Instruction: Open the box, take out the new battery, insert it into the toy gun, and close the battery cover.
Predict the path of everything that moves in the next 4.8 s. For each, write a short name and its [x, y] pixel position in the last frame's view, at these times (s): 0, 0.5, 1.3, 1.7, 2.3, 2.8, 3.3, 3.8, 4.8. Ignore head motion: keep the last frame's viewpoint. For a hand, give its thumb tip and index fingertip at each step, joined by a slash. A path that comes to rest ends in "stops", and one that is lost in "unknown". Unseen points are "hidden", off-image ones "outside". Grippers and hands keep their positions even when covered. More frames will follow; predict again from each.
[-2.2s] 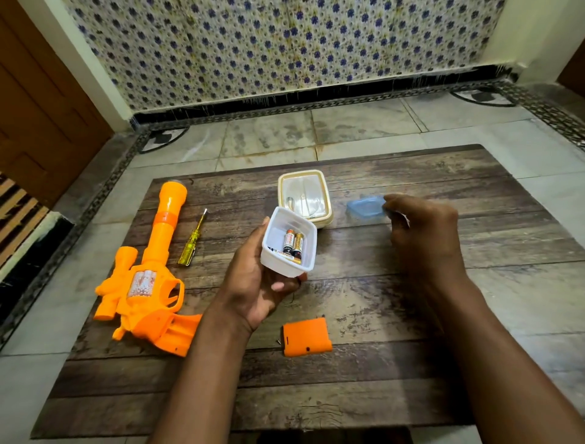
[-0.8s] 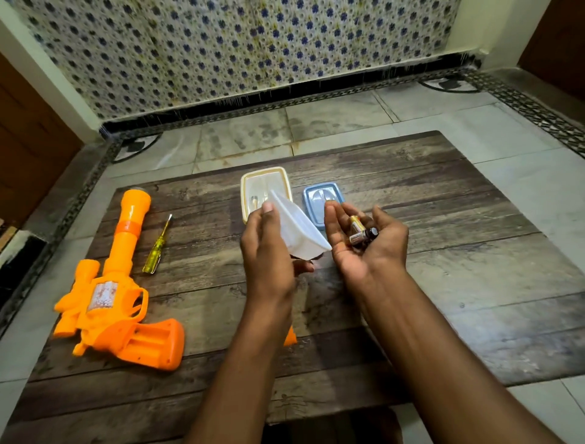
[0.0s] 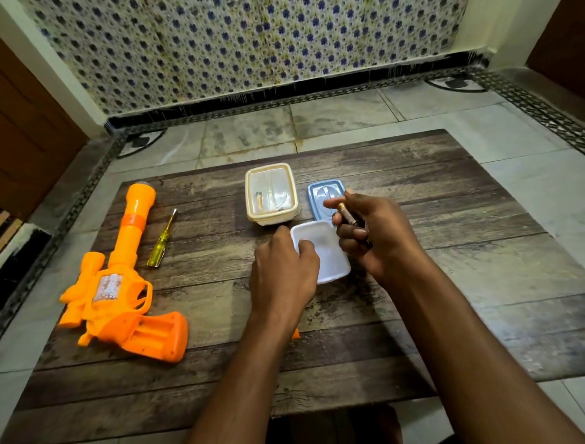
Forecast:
orange toy gun: [113, 285] [113, 285] [107, 288] [117, 285] [121, 281] [129, 276] [136, 272] stops
gold and black battery: [347, 214] [322, 216] [205, 285] hidden hidden hidden hidden [205, 293] [188, 297]
left hand: [302, 235]/[297, 240] [278, 226]/[283, 235] [150, 308]/[85, 313] [151, 299]/[79, 322] [156, 285]/[129, 294] [161, 284]/[148, 287] [167, 278]/[156, 278] [164, 275]/[146, 270] [160, 273]/[149, 270]
right hand: [344, 197]/[325, 204] [317, 201]/[302, 209] [208, 280]/[190, 281] [195, 288]/[190, 294] [174, 303]/[169, 292] [165, 332]/[180, 318] [162, 313]/[159, 294] [199, 251]/[186, 253] [219, 256]/[212, 261]

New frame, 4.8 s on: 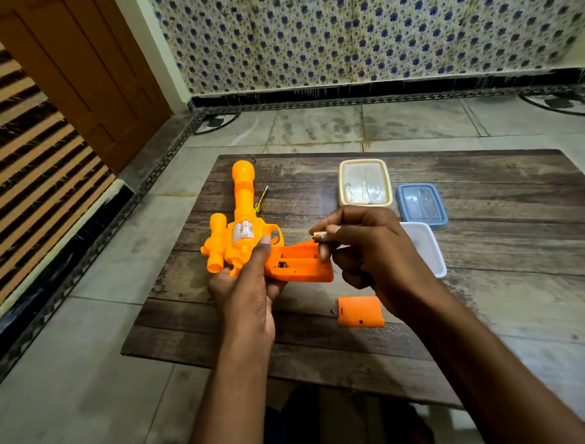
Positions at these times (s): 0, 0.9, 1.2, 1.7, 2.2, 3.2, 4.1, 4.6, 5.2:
white and orange battery: [323, 236] [296, 265] [294, 263] [294, 268] [293, 268] [302, 273] [300, 272] [296, 271] hidden
gold and black battery: hidden hidden hidden hidden [361, 236] [325, 243] [300, 247] [295, 257] hidden
left hand: [268, 237]/[254, 233] [269, 239]/[259, 236] [268, 238]/[255, 234] [270, 242]/[253, 232] [269, 241]/[253, 236] [275, 242]/[257, 239] [276, 243]/[258, 236] [277, 245]/[265, 237] [275, 246]/[266, 241]
right hand: [330, 232]/[322, 236] [298, 261]/[299, 263] [302, 247]/[325, 256] [304, 264]/[333, 269] [351, 250]/[335, 228] [320, 247]/[307, 235] [309, 254]/[307, 252] [299, 256]/[286, 246] [286, 253]/[289, 252]

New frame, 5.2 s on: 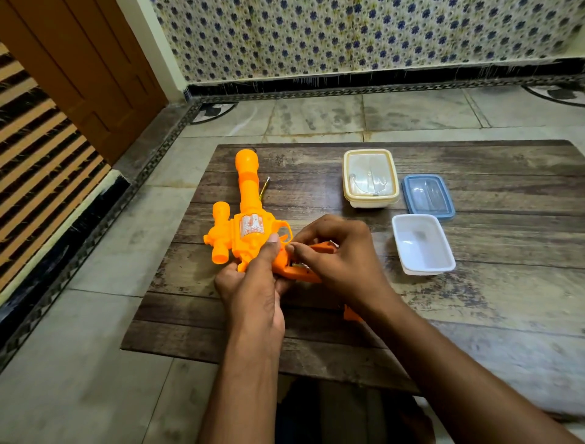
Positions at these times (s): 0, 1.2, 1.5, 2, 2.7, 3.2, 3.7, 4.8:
orange battery cover: [352, 314] [352, 314] [352, 314] [384, 318] [386, 314] [346, 275] [324, 266] [311, 281]
white and orange battery: hidden [307, 269] [308, 265] [306, 265] [306, 264] [292, 262] hidden hidden
gold and black battery: hidden [309, 262] [310, 255] [309, 257] [308, 256] [295, 254] hidden [298, 256]
right hand: [291, 245]/[294, 245] [305, 255]/[314, 259] [315, 234]/[326, 235] [358, 299]/[349, 264] [369, 312]/[372, 301] [323, 279]/[327, 251] [311, 284]/[313, 257] [301, 291]/[315, 282]

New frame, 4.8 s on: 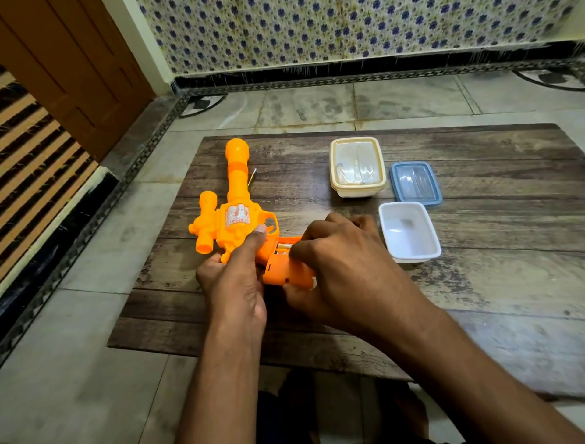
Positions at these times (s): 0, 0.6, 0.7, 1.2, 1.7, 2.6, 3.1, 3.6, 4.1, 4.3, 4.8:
orange battery cover: [288, 271] [289, 256] [289, 256] [289, 251] stops
small metal screw: [325, 296] [325, 296] [325, 296] [325, 296] [325, 296] [324, 298] [324, 298] [321, 296] [326, 285] [317, 260] [295, 241]
left hand: [265, 229]/[251, 224] [263, 228]/[244, 222] [261, 228]/[241, 221] [271, 229]/[251, 218] [268, 230]/[246, 222] [270, 229]/[244, 223] [270, 230]/[245, 224] [269, 231]/[242, 223] [266, 231]/[240, 227] [266, 231]/[240, 227] [270, 232]/[248, 225]
right hand: [285, 283]/[300, 273] [289, 271]/[295, 258] [290, 268]/[294, 255] [301, 254]/[300, 248] [334, 262]/[330, 259] [323, 292]/[321, 288] [326, 293]/[319, 290] [325, 289]/[318, 289] [327, 274]/[327, 276] [319, 260]/[319, 257] [306, 242]/[294, 235]

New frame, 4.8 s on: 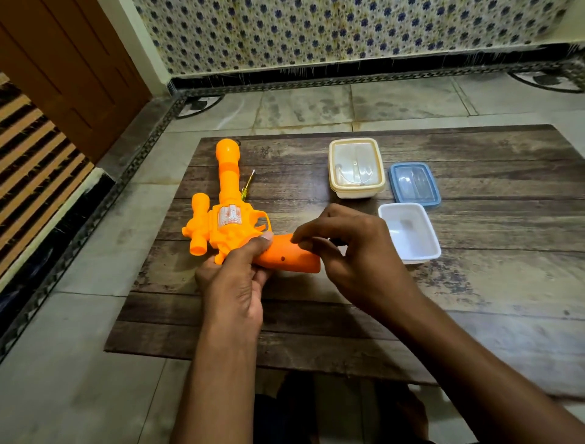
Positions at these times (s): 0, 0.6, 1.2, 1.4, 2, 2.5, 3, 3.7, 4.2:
orange toy gun: [230, 215] [232, 215] [232, 214] [232, 215] [233, 215] [235, 214] [213, 214] [187, 213] [191, 214]
orange battery cover: [288, 254] [290, 251] [289, 252] [289, 252] [289, 253] [291, 254] [267, 256] [229, 260] [235, 260]
yellow screwdriver: [247, 187] [247, 187] [247, 187] [247, 187] [247, 187] [247, 187] [247, 187] [247, 187] [255, 221]
small metal screw: [295, 243] [280, 256] [284, 258] [285, 259] [289, 259] [289, 262] [260, 261] [219, 267] [226, 266]
left hand: [270, 234]/[247, 226] [273, 236]/[255, 227] [274, 236]/[254, 226] [274, 237]/[255, 228] [275, 237]/[254, 229] [276, 236]/[255, 227] [248, 235]/[229, 229] [214, 234]/[194, 235] [218, 234]/[196, 233]
right hand: [306, 244]/[293, 237] [284, 261]/[279, 248] [284, 261]/[281, 252] [285, 264]/[284, 256] [289, 267]/[291, 257] [292, 267]/[294, 249] [270, 232]/[274, 231] [255, 214]/[225, 206] [257, 218]/[245, 207]

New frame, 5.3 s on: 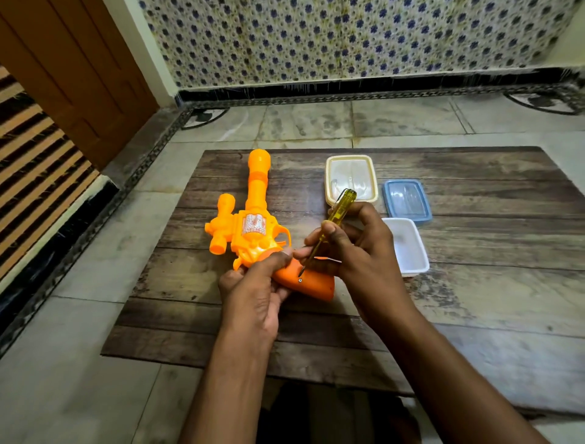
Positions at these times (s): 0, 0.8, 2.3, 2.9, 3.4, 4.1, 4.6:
yellow screwdriver: [330, 227] [313, 232] [314, 247] [311, 243] [310, 249] [306, 246] [313, 245]
left hand: [292, 256]/[286, 248] [294, 255]/[277, 246] [294, 256]/[279, 244] [293, 256]/[274, 244] [292, 257]/[275, 246] stops
right hand: [328, 221]/[330, 217] [307, 239]/[313, 203] [308, 228]/[305, 202] [316, 229]/[305, 198] [307, 233]/[300, 206] [316, 235]/[296, 208] [312, 230]/[306, 195]

